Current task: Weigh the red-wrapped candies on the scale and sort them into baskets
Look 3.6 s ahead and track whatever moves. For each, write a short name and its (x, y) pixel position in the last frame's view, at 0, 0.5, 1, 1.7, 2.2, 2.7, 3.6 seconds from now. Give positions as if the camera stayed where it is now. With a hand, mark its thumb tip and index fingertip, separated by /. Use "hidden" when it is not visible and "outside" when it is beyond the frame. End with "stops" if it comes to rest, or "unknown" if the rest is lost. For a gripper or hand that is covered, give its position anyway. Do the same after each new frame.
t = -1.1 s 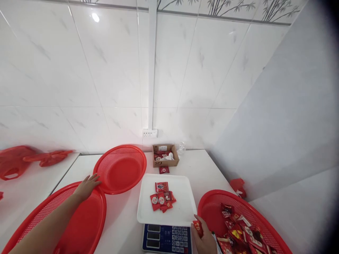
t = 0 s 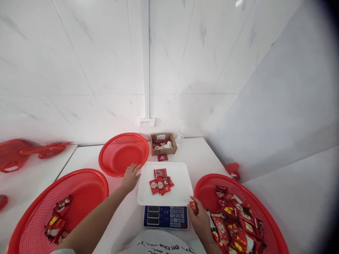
red candies with round white logos: (157, 185) (160, 187) (147, 174) (135, 163) stops
bunch of red-wrapped candies: (164, 180) (164, 180) (164, 180) (165, 178) (166, 181) (162, 178) (124, 165)
left hand: (140, 175)/(141, 167) (162, 193)/(166, 186) (150, 172)/(150, 174) (165, 188)/(165, 169) (173, 193)/(172, 184) (167, 181)/(163, 179) (144, 171)/(144, 170)

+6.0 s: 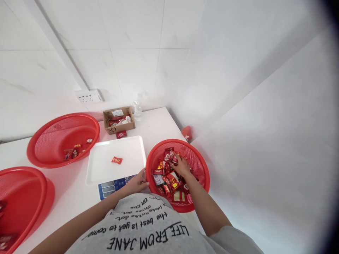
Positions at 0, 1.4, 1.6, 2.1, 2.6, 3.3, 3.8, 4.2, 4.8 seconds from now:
dark red candy packet: hidden hidden hidden hidden (175, 157) (119, 170) (119, 170) (117, 171) (116, 167)
red and white candy: hidden hidden hidden (174, 158) (168, 161) (91, 173) (82, 170) (85, 163) (85, 163)
small orange-red candy: hidden hidden hidden hidden hidden hidden (130, 162) (143, 165) (158, 175)
left hand: (150, 184)/(147, 168) (153, 184)/(148, 166) (154, 184)/(149, 166) (144, 185)/(143, 173) (123, 190)/(126, 184) (112, 186)/(116, 181) (118, 187)/(124, 177) (113, 182)/(118, 175) (113, 174)/(119, 167)
right hand: (171, 164)/(176, 154) (155, 163)/(158, 155) (156, 167)/(157, 157) (170, 160)/(170, 156) (173, 156)/(177, 153) (126, 171)/(126, 161) (125, 164)/(127, 156) (143, 165)/(144, 160) (158, 179)/(158, 171)

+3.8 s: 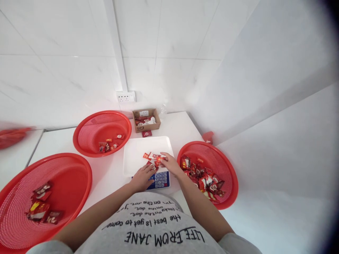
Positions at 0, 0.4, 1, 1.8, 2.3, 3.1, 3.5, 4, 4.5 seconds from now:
dark red candy packet: (151, 165) (150, 165) (148, 161) (142, 174) (142, 176) (146, 174) (146, 174) (143, 176) (142, 175)
red and white candy: (156, 157) (159, 150) stops
small orange-red candy: (164, 158) (176, 162) (185, 174) hidden hidden hidden hidden hidden hidden
red candy packet with white lettering: hidden hidden hidden (188, 159) (142, 159) stops
red and yellow candy packet: hidden hidden hidden hidden hidden hidden (204, 170) (188, 157) (155, 158)
left hand: (152, 180)/(157, 172) (147, 175)/(151, 169) (146, 168)/(151, 162) (142, 176)/(142, 173) (144, 178)/(142, 177) (147, 174)/(145, 175) (147, 175)/(144, 176) (144, 176)/(142, 177) (143, 176)/(141, 176)
right hand: (160, 160)/(159, 153) (177, 162)/(176, 158) (186, 177)/(184, 170) (182, 160)/(183, 156) (158, 167)/(154, 161) (195, 177)/(202, 171) (204, 167)/(205, 165) (194, 155)/(191, 157) (157, 168)/(155, 157)

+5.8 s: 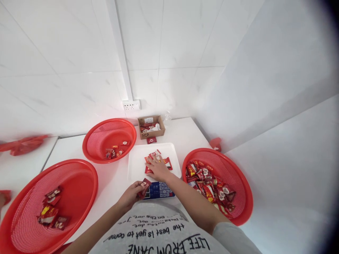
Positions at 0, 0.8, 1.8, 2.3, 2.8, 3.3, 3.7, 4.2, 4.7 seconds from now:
dark red candy packet: (145, 185) (150, 185) (148, 185) (161, 190) (195, 183) hidden hidden hidden hidden
red and yellow candy packet: (165, 164) (165, 164) (165, 164) (165, 164) (165, 164) (165, 164) (166, 163) (160, 168) (152, 167)
left hand: (147, 186)/(145, 186) (152, 186)/(149, 185) (151, 186)/(147, 186) (164, 194)/(159, 190) (151, 178)/(152, 174) (158, 168)/(156, 161) (166, 158)/(158, 151) (162, 166)/(163, 158) (163, 165)/(159, 156)
right hand: (146, 175)/(144, 164) (195, 179)/(194, 174) (171, 162)/(170, 157) (161, 187)/(161, 194) (194, 184)/(198, 176) (185, 190)/(186, 178) (184, 191)/(183, 177) (185, 191)/(185, 178) (185, 190)/(186, 177)

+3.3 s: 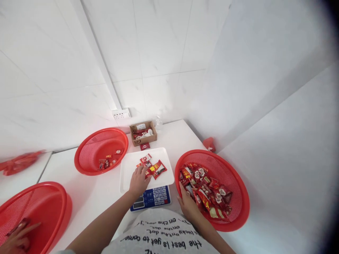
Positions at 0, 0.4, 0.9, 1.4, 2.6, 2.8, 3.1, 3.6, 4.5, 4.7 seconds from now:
red plastic basket: (102, 151) (102, 151) (102, 151) (102, 151) (102, 151) (102, 151) (102, 151) (101, 152) (82, 164) (84, 165)
red and yellow candy packet: (157, 169) (158, 168) (153, 175) (144, 174) hidden hidden hidden (137, 175) stops
left hand: (150, 174)/(148, 167) (158, 164)/(150, 156) (155, 172)/(155, 164) (155, 171)/(151, 162) (148, 183)/(152, 173) (149, 179)/(149, 166) (147, 177)/(146, 165) (113, 168)/(113, 163) (96, 180)/(96, 175) (98, 181)/(98, 177)

